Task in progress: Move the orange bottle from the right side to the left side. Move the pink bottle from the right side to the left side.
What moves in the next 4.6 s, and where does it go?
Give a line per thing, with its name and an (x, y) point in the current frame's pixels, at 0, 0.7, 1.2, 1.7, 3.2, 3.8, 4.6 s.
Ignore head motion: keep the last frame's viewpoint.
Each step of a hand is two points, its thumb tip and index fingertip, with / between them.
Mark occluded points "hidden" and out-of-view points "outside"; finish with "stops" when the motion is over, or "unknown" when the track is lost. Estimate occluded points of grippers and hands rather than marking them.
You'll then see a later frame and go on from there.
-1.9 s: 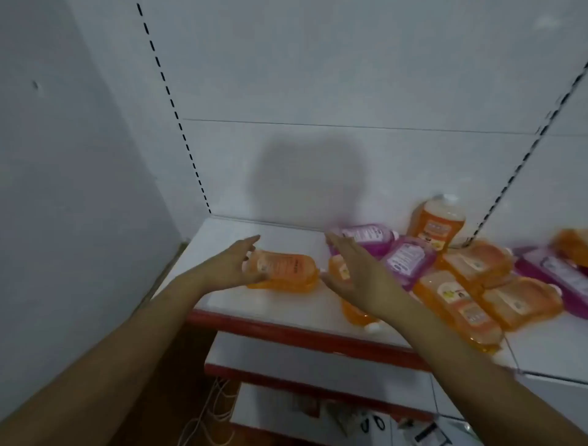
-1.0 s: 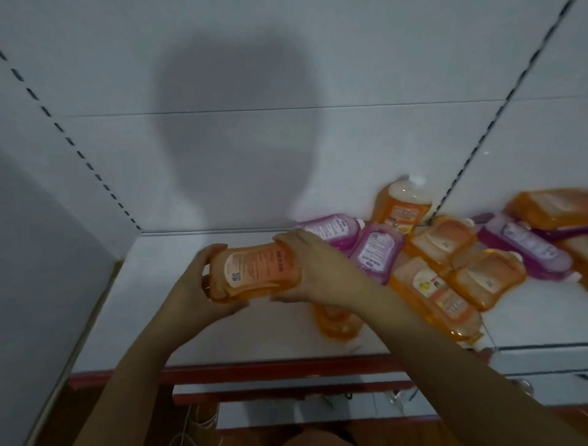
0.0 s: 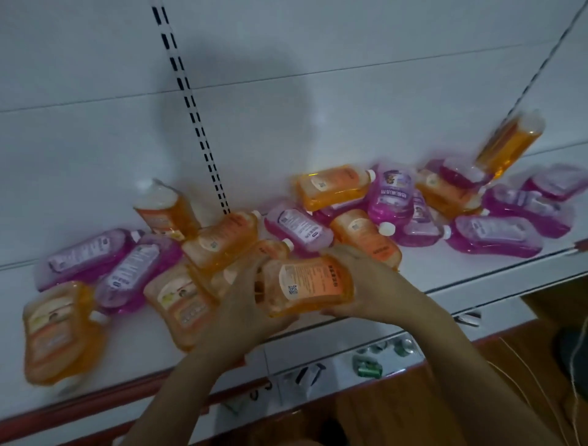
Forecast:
orange bottle: (305, 283) (319, 287) hidden hidden (332, 288) stops
orange bottle: (60, 333) (60, 333) (60, 333) (63, 333) (353, 238) (349, 241) (349, 241)
pink bottle: (136, 271) (136, 271) (136, 271) (136, 271) (136, 271) (136, 271) (125, 282)
left hand: (301, 317)/(274, 253) (292, 310)/(285, 282) (146, 355)/(110, 337) (95, 341)/(12, 364) (363, 271)/(331, 221) (280, 257)/(255, 233) (139, 303)/(108, 276)
right hand: (319, 314)/(316, 252) (311, 280)/(312, 242) (102, 282)/(94, 249) (42, 315)/(61, 299) (380, 215)/(374, 202) (283, 192)/(276, 163) (126, 257)/(117, 248)

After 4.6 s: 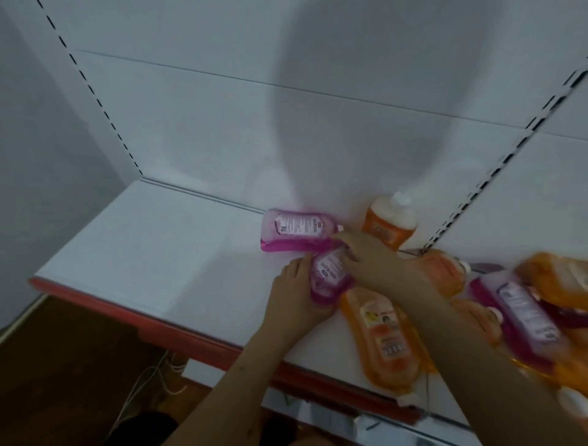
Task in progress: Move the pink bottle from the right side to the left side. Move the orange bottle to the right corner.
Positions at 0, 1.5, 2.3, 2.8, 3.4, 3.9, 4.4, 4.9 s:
pink bottle: (330, 273) (130, 209) stops
pink bottle: (299, 230) (299, 230) (297, 230) (233, 227) (169, 230) (164, 230) stops
orange bottle: (390, 222) (390, 222) (390, 222) (390, 222) (390, 222) (390, 222) (381, 227) (544, 253)
left hand: (338, 302)/(312, 257) (128, 240)/(112, 201) (278, 250)/(275, 207) (215, 254)/(203, 213) (163, 262)/(139, 230) (287, 275)/(292, 251) (379, 261)/(376, 241) (535, 294)/(515, 248)
right hand: (343, 253)/(332, 238) (146, 194)/(148, 185) (325, 222)/(326, 221) (261, 212)/(257, 205) (174, 215)/(172, 202) (318, 205)/(334, 188) (396, 206)/(404, 205) outside

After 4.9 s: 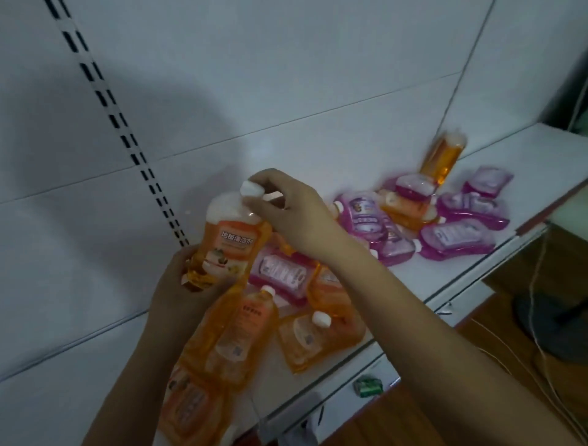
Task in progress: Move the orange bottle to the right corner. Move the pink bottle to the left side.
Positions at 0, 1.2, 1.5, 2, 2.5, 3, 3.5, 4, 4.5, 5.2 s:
orange bottle: (230, 241) (486, 148) (462, 156) (468, 153) stops
pink bottle: (488, 181) (488, 181) (488, 181) (488, 181) (505, 172) (474, 181) (244, 394) outside outside outside
left hand: (240, 277)/(214, 250) (477, 196)/(464, 179) (485, 206)/(468, 190) (503, 186)/(477, 176) (514, 189)/(493, 168) (490, 211)/(449, 171) outside/(164, 438) outside outside outside/(30, 443)
right hand: (245, 194)/(247, 187) (503, 132)/(520, 128) (470, 142)/(485, 140) (497, 147)/(498, 150) (508, 157)/(499, 161) (490, 155)/(477, 151) (264, 307)/(236, 298) outside outside outside

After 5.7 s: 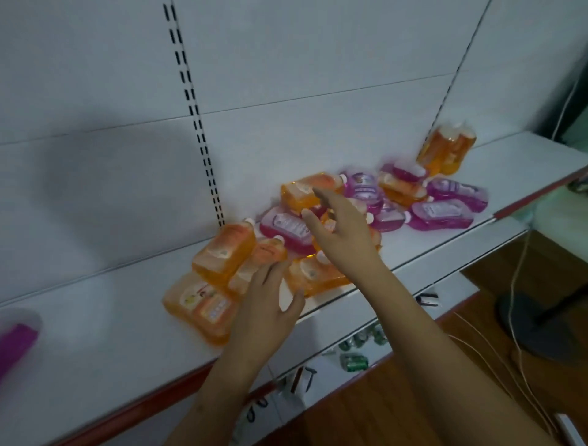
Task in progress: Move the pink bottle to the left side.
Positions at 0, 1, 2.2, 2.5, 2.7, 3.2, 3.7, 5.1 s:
pink bottle: (288, 228) (283, 217) (159, 284) (5, 390) outside outside outside outside
left hand: (303, 285)/(296, 254) (275, 206)/(267, 207) (115, 302)/(129, 300) outside outside outside (118, 328)/(98, 302) (375, 221)/(370, 221)
right hand: (306, 211)/(314, 187) (288, 236)/(298, 220) (186, 258)/(180, 253) (45, 355)/(43, 342) outside outside (60, 247)/(92, 209) (366, 166)/(366, 174)

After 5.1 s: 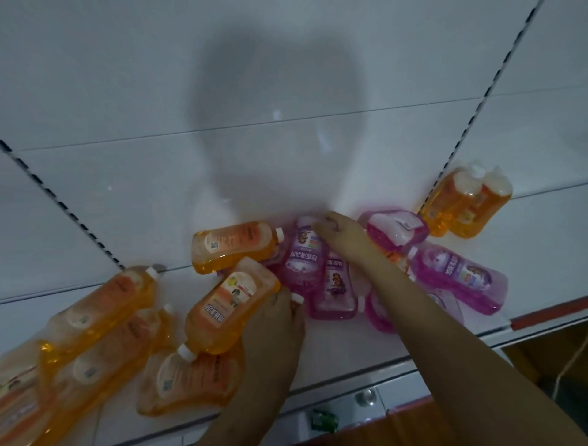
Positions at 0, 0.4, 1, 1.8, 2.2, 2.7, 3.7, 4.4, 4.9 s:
pink bottle: (305, 250) (334, 216) (197, 277) outside outside outside hidden hidden hidden
pink bottle: (413, 311) (413, 311) (413, 311) (413, 311) (413, 311) (413, 311) (413, 311) (413, 313) (430, 316)
left hand: (301, 309)/(293, 308) (303, 259)/(292, 234) (209, 325)/(146, 286) outside outside outside (287, 442)/(293, 384) (388, 329)/(393, 331) (402, 311)/(397, 300)
right hand: (316, 222)/(319, 230) (356, 187)/(353, 191) (219, 218)/(210, 221) outside outside outside (279, 303)/(289, 259) (414, 340)/(422, 282) (449, 325)/(447, 275)

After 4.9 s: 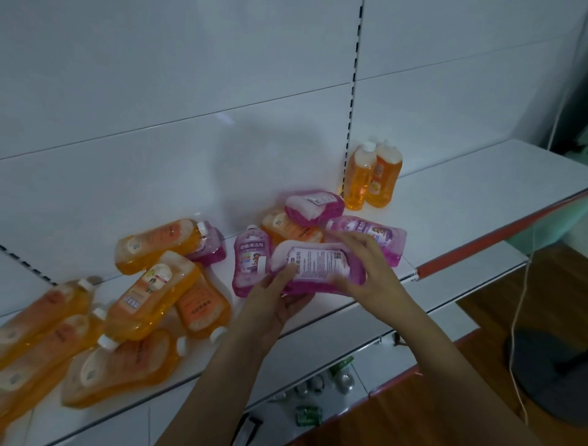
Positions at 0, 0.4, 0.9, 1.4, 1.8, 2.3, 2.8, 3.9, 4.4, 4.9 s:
pink bottle: (317, 267) (199, 278) outside outside outside outside outside stops
pink bottle: (252, 260) (252, 260) (252, 260) (252, 260) (252, 260) (252, 260) (252, 260) (259, 262) (224, 227) outside
left hand: (297, 268)/(301, 263) (171, 290)/(186, 281) outside outside outside outside (29, 379)/(33, 336) (260, 283)/(239, 247) (229, 267)/(221, 247) outside
right hand: (327, 270)/(332, 232) (224, 264)/(225, 235) outside outside outside outside outside (239, 223)/(250, 232) (227, 182)/(226, 182) (20, 273)/(26, 257)

